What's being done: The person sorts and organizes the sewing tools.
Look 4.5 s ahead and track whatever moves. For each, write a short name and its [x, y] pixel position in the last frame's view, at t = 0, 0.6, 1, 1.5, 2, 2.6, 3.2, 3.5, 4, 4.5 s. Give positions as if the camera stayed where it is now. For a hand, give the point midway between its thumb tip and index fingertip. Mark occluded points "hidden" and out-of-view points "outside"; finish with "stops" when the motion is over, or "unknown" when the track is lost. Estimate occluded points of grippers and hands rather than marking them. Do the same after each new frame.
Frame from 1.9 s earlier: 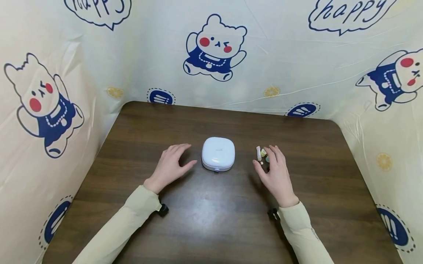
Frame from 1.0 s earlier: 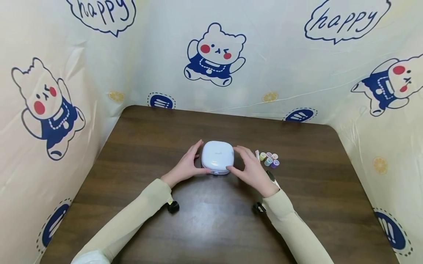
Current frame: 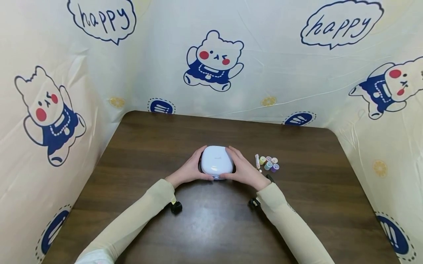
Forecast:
right hand: [217, 162] [216, 162] [216, 162] [216, 161] [216, 161] [218, 160] [222, 155] [225, 149] [227, 141] [229, 139]

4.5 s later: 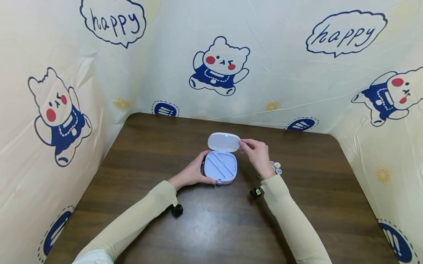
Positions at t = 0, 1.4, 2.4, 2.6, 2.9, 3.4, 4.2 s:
right hand: [233, 142] [233, 140] [233, 145] [232, 150] [228, 157] [223, 167] [219, 171]

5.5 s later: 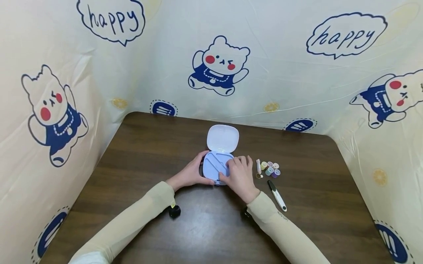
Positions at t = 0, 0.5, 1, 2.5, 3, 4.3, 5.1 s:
lavender divider tray: [218, 167] [218, 166] [220, 165] [250, 161] [262, 163] [295, 163] [299, 168]
right hand: [217, 170] [218, 170] [221, 170] [249, 167] [262, 168] [295, 170] [299, 174]

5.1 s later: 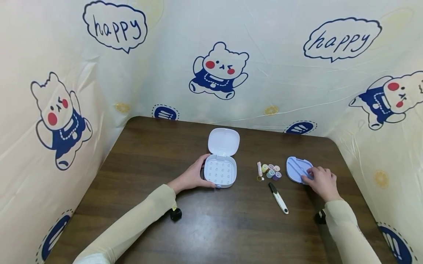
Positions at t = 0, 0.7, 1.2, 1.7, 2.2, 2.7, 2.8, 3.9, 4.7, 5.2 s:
right hand: [300, 176] [300, 175] [299, 172] [288, 172] [278, 173] [274, 176] [273, 176] [272, 176] [274, 177] [271, 175]

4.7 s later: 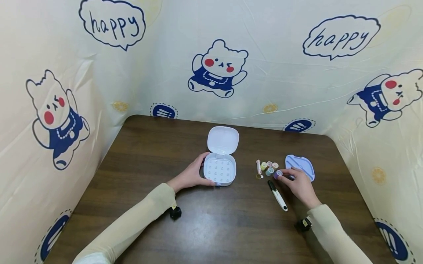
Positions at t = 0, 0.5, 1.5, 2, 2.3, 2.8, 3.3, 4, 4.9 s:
purple thread spool: [279, 175] [275, 172] [260, 169] [252, 167] [248, 167] [242, 166] [238, 165] [230, 161] [221, 161]
right hand: [273, 175] [270, 173] [256, 169] [248, 167] [244, 167] [237, 167] [232, 165] [225, 162] [215, 161]

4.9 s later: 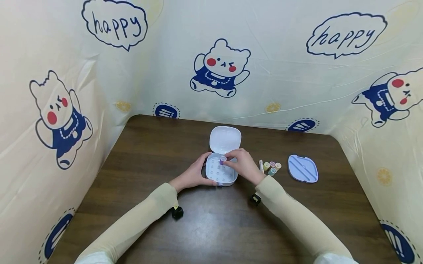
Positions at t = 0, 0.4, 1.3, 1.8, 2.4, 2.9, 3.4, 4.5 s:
purple thread spool: [223, 161] [220, 161] [215, 159] stops
right hand: [217, 161] [214, 161] [209, 160] [209, 160] [208, 160] [208, 160] [208, 160] [216, 158]

